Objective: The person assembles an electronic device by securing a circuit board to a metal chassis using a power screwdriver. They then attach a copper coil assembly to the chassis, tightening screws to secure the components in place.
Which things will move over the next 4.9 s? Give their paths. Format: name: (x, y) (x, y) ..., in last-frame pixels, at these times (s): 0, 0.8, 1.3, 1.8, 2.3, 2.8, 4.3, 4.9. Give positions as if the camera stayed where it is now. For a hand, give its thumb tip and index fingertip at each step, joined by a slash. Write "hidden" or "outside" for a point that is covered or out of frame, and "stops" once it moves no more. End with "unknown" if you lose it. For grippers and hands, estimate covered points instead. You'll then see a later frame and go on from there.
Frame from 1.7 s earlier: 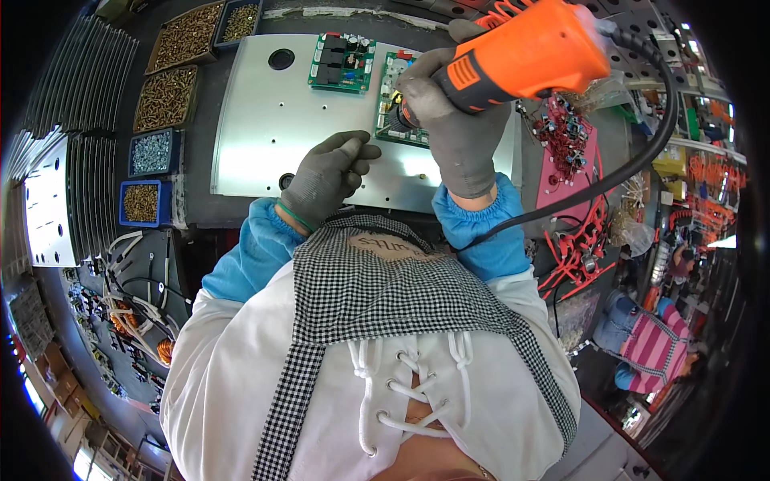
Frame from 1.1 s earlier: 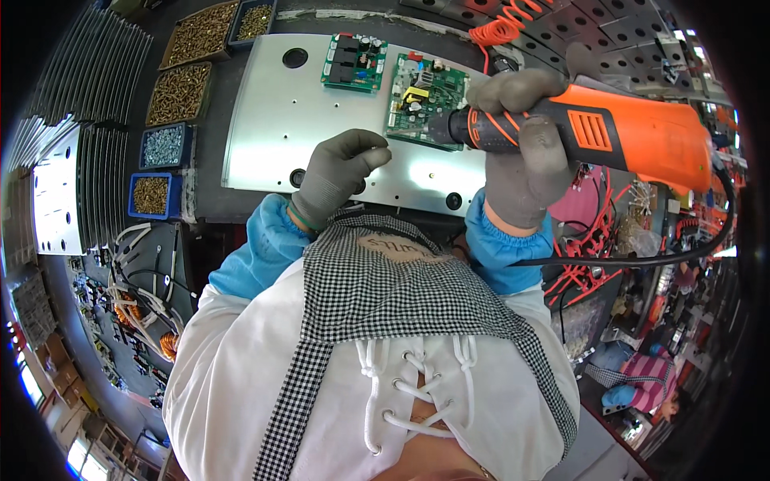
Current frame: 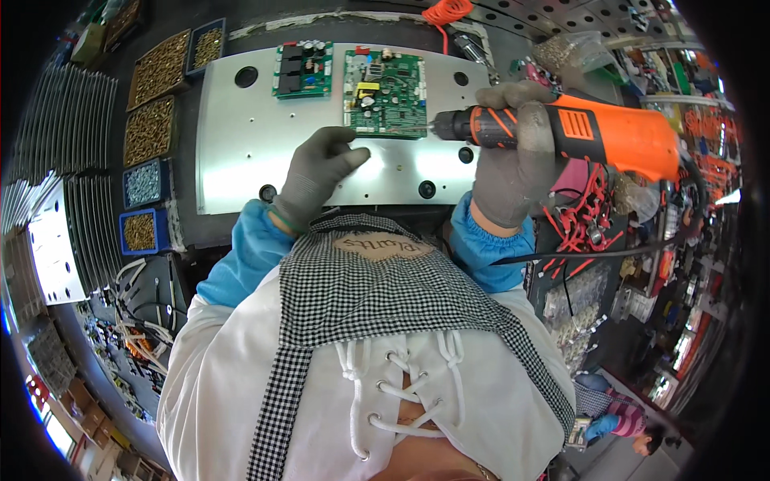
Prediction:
orange and black power screwdriver: (559, 130) (535, 85) (515, 111) (498, 102) (458, 32) outside (235, 9) (177, 5)
left hand: (361, 156)/(355, 142) (351, 146)/(363, 143) (378, 173)/(374, 167) (379, 171)/(361, 166) (348, 139)/(327, 121) (279, 95)/(275, 94) (282, 101)/(279, 91) (268, 114)/(270, 105)
right hand: (522, 110)/(521, 92) (475, 86)/(478, 80) (520, 128)/(499, 96) (486, 108)/(487, 81) (465, 58)/(463, 48) outside (256, 64)/(250, 45) (173, 62)/(186, 12)

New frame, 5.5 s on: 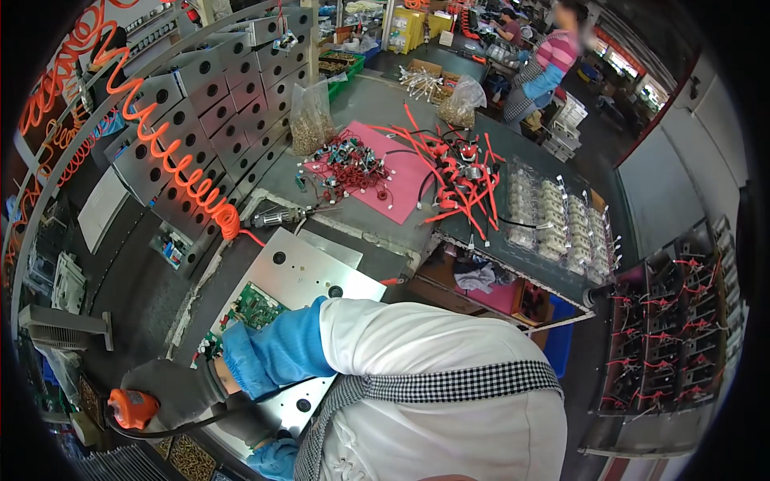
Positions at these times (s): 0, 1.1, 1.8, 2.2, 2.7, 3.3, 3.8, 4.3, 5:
orange and black power screwdriver: (135, 408) (139, 371) (305, 319) (359, 297) (376, 260) (374, 267) (374, 267) (367, 258) (388, 205)
left hand: (225, 388)/(225, 382) (218, 421)/(214, 414) outside outside outside (331, 444)/(327, 429) outside (169, 398)/(161, 395) (140, 380)/(138, 374)
right hand: (157, 436)/(134, 401) (250, 272)/(227, 224) (415, 194)/(386, 161) (417, 240)/(395, 200) (396, 243)/(382, 244) (234, 282)/(224, 280) (365, 199)/(346, 202) (391, 223)/(374, 223) (443, 179)/(437, 146)

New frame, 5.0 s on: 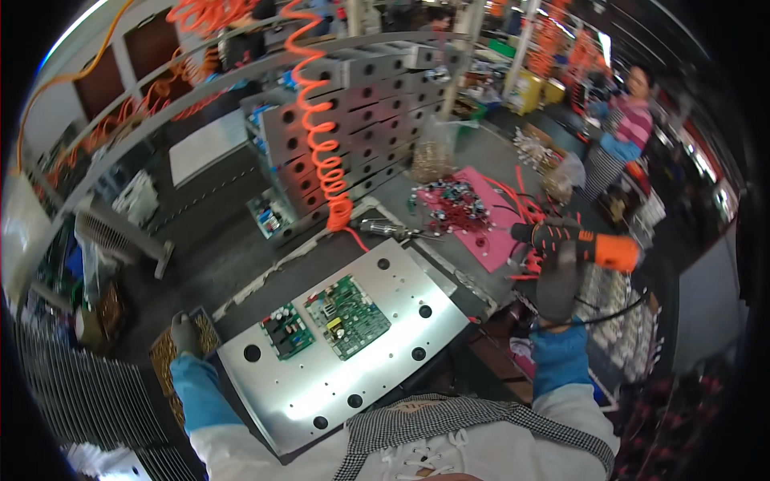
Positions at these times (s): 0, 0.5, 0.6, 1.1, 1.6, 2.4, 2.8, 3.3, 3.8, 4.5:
orange and black power screwdriver: (577, 244) (618, 363) (619, 354) (637, 256) (621, 208) (570, 197) (574, 213) (591, 212) (590, 240) (531, 252)
small blue circuit module with red wire: hidden hidden hidden (423, 206) (423, 206) (423, 206) (423, 188) (403, 109) (407, 278) (401, 285)
left hand: (186, 312)/(187, 305) (419, 343)/(433, 338) (423, 339)/(438, 337) (480, 291)/(484, 291) (488, 264)/(489, 264) (417, 197)/(399, 198) (418, 188)/(416, 188) (369, 99)/(390, 106) (388, 277)/(400, 266) (389, 286)/(401, 278)
right hand: (565, 246)/(565, 219) (588, 351)/(591, 287) (586, 349)/(584, 303) (607, 272)/(600, 242) (591, 234)/(578, 218) (578, 221)/(570, 215) (586, 231)/(579, 226) (594, 232)/(586, 223) (597, 241)/(585, 227) (471, 244)/(464, 236)

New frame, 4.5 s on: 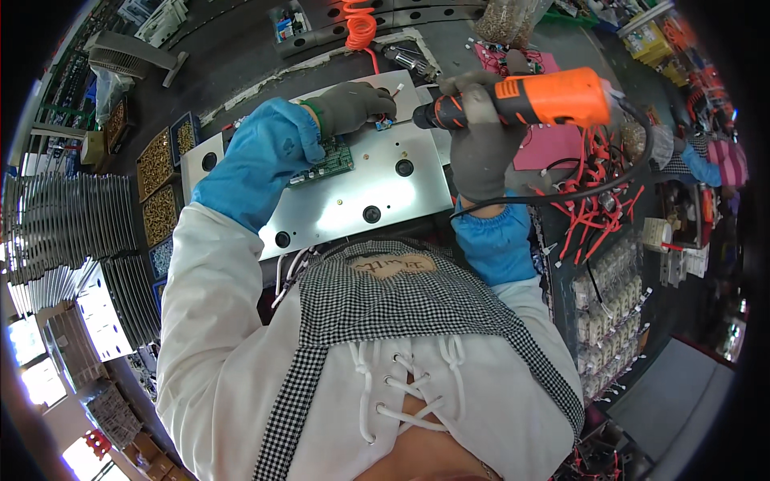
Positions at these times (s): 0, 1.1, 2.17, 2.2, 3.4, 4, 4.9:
orange and black power screwdriver: (511, 101) (451, 42) (559, 135) (548, 138) (480, 173) (478, 179) (478, 179)
metal chassis plate with circuit boards: (319, 178) (319, 178) (319, 178) (319, 178) (319, 178) (290, 172) (341, 267)
small blue circuit module with red wire: (384, 121) (385, 122) (383, 120) (383, 120) (383, 120) (371, 108) (364, 202)
left hand: (374, 119)/(392, 116) (380, 121)/(396, 114) (347, 85)/(356, 74) (352, 75)/(360, 64) (186, 205)/(202, 204) (163, 204)/(174, 203) (254, 344)/(255, 330)
right hand: (471, 94)/(467, 80) (391, 71)/(397, 65) (516, 119)/(524, 83) (520, 128)/(523, 99) (472, 203)/(471, 201) (413, 213)/(404, 194) (426, 222)/(406, 220)

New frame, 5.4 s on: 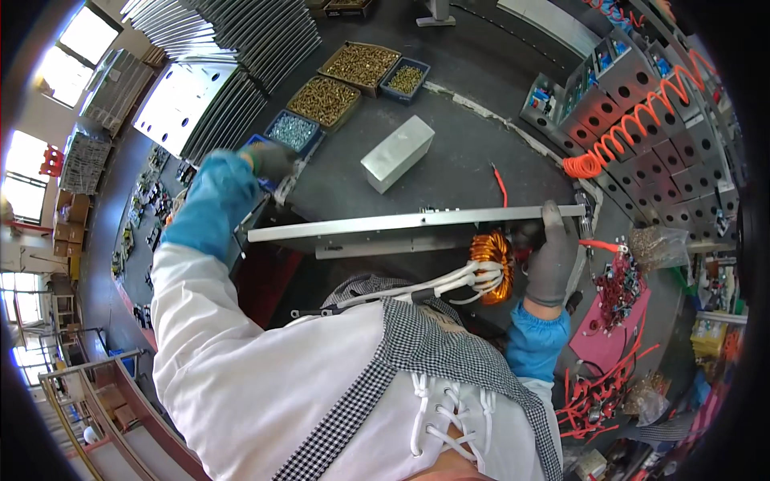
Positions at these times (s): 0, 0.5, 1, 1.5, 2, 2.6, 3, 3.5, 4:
orange and black power screwdriver: (552, 329) (552, 329) (552, 329) (547, 328) (553, 339) (627, 351) (545, 265) (533, 250) (539, 257)
metal chassis plate with circuit boards: (415, 226) (478, 232) (477, 213) (459, 223) stops
left hand: (292, 171)/(293, 162) (385, 64)/(390, 52) (387, 54)/(386, 45) (365, 54)/(364, 50) (396, 35)/(405, 37) (540, 67)/(552, 83) (579, 62)/(583, 88) (563, 65)/(551, 96) (554, 84)/(549, 101)
right hand: (552, 207)/(537, 219) (543, 210)/(529, 213) (547, 232)/(540, 227) (564, 321)/(570, 330) (572, 321)/(571, 320) (643, 385)/(659, 336) (541, 286)/(531, 234) (521, 271)/(510, 230) (551, 272)/(509, 228)

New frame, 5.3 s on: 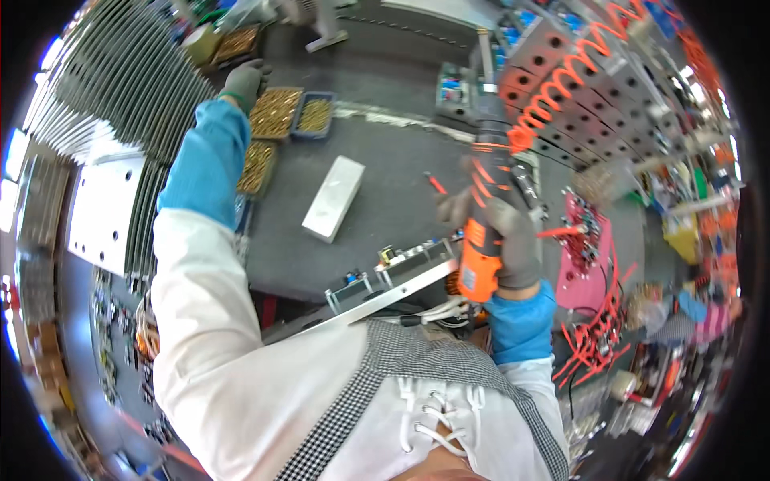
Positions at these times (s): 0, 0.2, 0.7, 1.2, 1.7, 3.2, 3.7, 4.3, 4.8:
orange and black power screwdriver: (486, 210) (484, 199) (480, 216) (481, 233) (512, 221) (536, 208) (537, 214) stops
small metal housing with blue circuit board: hidden hidden hidden hidden hidden (551, 26) (480, 10) (422, 149) (424, 150)
left hand: (249, 77)/(250, 65) (247, 110)/(243, 107) (290, 138)/(285, 129) (144, 273)/(139, 273) (213, 128)/(204, 115) (528, 25)/(525, 8) outside (429, 145)/(420, 136) (421, 134)/(417, 129)
right hand: (485, 206)/(457, 169) (493, 208)/(459, 161) (496, 207)/(459, 164) (501, 208)/(458, 209) (514, 232)/(497, 202) (528, 229)/(516, 180) (532, 233)/(521, 180) (530, 233)/(519, 198) (529, 225)/(516, 193)

